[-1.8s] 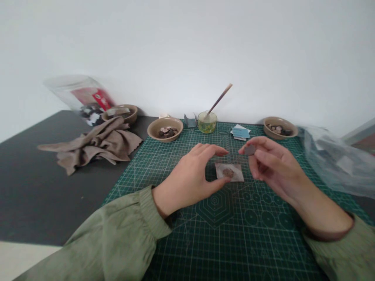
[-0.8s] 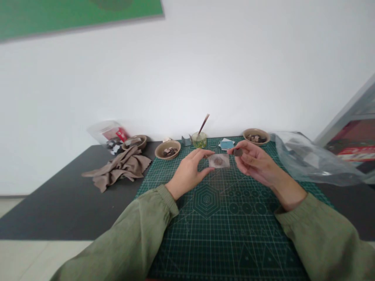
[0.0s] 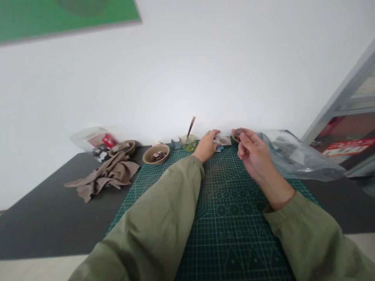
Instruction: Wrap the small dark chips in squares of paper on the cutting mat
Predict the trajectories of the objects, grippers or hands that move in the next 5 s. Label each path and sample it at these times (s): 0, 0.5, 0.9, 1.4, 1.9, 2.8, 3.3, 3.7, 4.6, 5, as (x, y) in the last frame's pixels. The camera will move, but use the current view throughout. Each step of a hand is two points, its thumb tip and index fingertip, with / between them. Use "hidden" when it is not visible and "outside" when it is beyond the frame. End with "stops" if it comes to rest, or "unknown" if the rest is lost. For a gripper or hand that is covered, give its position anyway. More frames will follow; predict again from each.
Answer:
small dark round chip: (239, 132) (233, 136) (233, 135) (233, 135) (232, 135) (233, 135) (237, 134) (235, 135) (230, 138) (229, 138)
left hand: (219, 144)/(221, 133) (217, 152)/(216, 139) (218, 148)/(216, 140) (221, 145)/(219, 138) (222, 145)/(220, 138) (222, 145)/(220, 138) (217, 144)/(218, 133) (216, 144)/(219, 134) (216, 146)/(216, 133) (215, 147)/(211, 142)
right hand: (240, 134)/(239, 132) (234, 139)/(233, 134) (235, 138)/(234, 133) (235, 138)/(233, 133) (234, 138)/(234, 134) (234, 139)/(233, 134) (238, 136)/(237, 132) (236, 137)/(234, 133) (231, 142)/(230, 137) (231, 141)/(230, 137)

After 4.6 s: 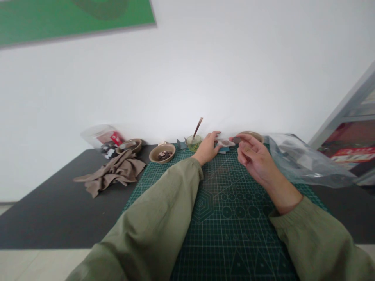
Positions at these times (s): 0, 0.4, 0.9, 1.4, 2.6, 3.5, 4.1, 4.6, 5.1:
small dark round chip: (237, 140) (236, 140) (237, 139) (238, 138) (237, 138) (211, 182) (215, 180) (210, 183) (210, 182)
brown-stained paper square: (226, 143) (225, 144) (228, 143) (229, 142) (229, 142) (210, 188) (208, 183) stops
left hand: (220, 147)/(221, 135) (219, 148)/(216, 143) (223, 150)/(220, 145) (225, 151)/(223, 145) (229, 145)/(228, 138) (207, 194)/(212, 181) (205, 190)/(208, 176) stops
right hand: (238, 143)/(237, 139) (238, 143)/(237, 138) (239, 142)/(237, 138) (240, 142)/(238, 137) (239, 141)/(237, 136) (212, 187)/(212, 182) (216, 182)/(213, 177) (212, 188)/(212, 183) (212, 185)/(213, 182)

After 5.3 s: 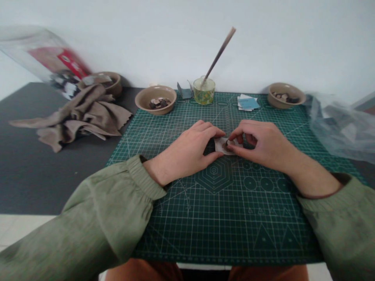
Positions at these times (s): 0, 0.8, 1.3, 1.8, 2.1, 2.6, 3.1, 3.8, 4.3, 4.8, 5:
small dark round chip: (226, 144) (231, 134) (239, 136) (243, 140) (243, 139) (215, 130) (206, 131) hidden hidden hidden hidden
brown-stained paper square: (224, 146) (228, 145) (226, 143) (226, 143) (226, 143) (226, 143) (236, 129) (249, 91) (253, 89) (251, 93) (251, 93)
left hand: (219, 154)/(225, 139) (223, 153)/(228, 132) (237, 145)/(239, 132) (235, 149)/(245, 135) (236, 148)/(244, 134) (213, 134)/(213, 128) (206, 134)/(207, 126) (220, 138)/(228, 126) (237, 110)/(239, 99) (243, 109)/(237, 97) (246, 110)/(237, 95)
right hand: (229, 146)/(231, 142) (230, 137)/(232, 135) (244, 143)/(238, 132) (247, 145)/(242, 134) (247, 145)/(242, 134) (236, 136)/(239, 133) (241, 129)/(246, 130) (251, 102)/(253, 100) (253, 104)/(250, 104) (251, 111)/(251, 100) (251, 108)/(251, 102)

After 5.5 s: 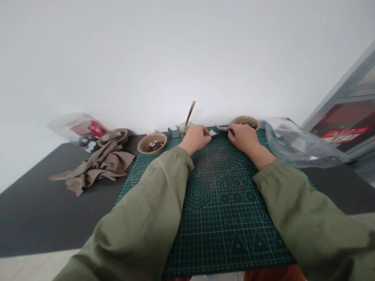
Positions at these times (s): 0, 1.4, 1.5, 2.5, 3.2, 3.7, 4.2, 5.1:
white paper square with blue back: hidden hidden (210, 146) (202, 144) (204, 145) (205, 146) (214, 147) (203, 169)
left hand: (209, 139)/(209, 137) (203, 157)/(203, 159) (203, 159)/(202, 160) (199, 154)/(197, 156) (198, 153)/(200, 157) (193, 154)/(195, 155) (190, 163)/(190, 160) (198, 163)/(199, 159)

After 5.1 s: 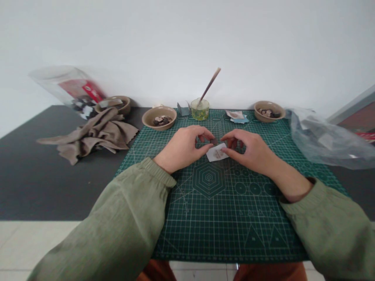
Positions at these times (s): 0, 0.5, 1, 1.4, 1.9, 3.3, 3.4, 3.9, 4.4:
small dark round chip: (214, 141) (221, 139) (220, 154) stops
left hand: (213, 146)/(214, 141) (220, 155)/(218, 140) (216, 162)/(220, 150) (214, 161)/(219, 159) (213, 159)/(216, 157) (214, 159)/(218, 160) stops
right hand: (222, 152)/(222, 143) (223, 147)/(225, 139) (224, 158)/(221, 154) stops

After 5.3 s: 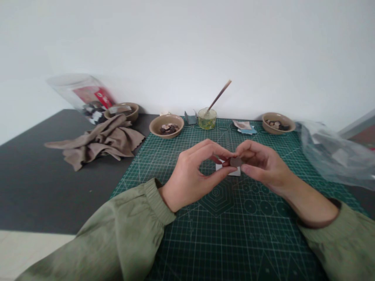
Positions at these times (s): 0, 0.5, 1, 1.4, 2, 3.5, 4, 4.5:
small dark round chip: (236, 162) (213, 159) (212, 157) hidden hidden (241, 154) (230, 169) (229, 167)
brown-stained paper square: (242, 125) (242, 125) (242, 125) (241, 126) (238, 129) (212, 161) (226, 174) (225, 174)
white paper square with blue back: (229, 169) (230, 167) (253, 111) hidden hidden (246, 124) stops
left hand: (234, 167)/(233, 158) (211, 161)/(208, 157) (211, 160)/(209, 156) (212, 161)/(209, 157) (221, 161)/(217, 143) (206, 169)/(218, 157) (224, 182)/(229, 169) (221, 179)/(228, 167)
right hand: (238, 167)/(235, 157) (231, 168)/(240, 163) (254, 112)/(257, 109) (235, 127)/(237, 125) (248, 129)/(251, 133) (240, 159)/(242, 153) (232, 174)/(231, 168) (236, 174)/(229, 169)

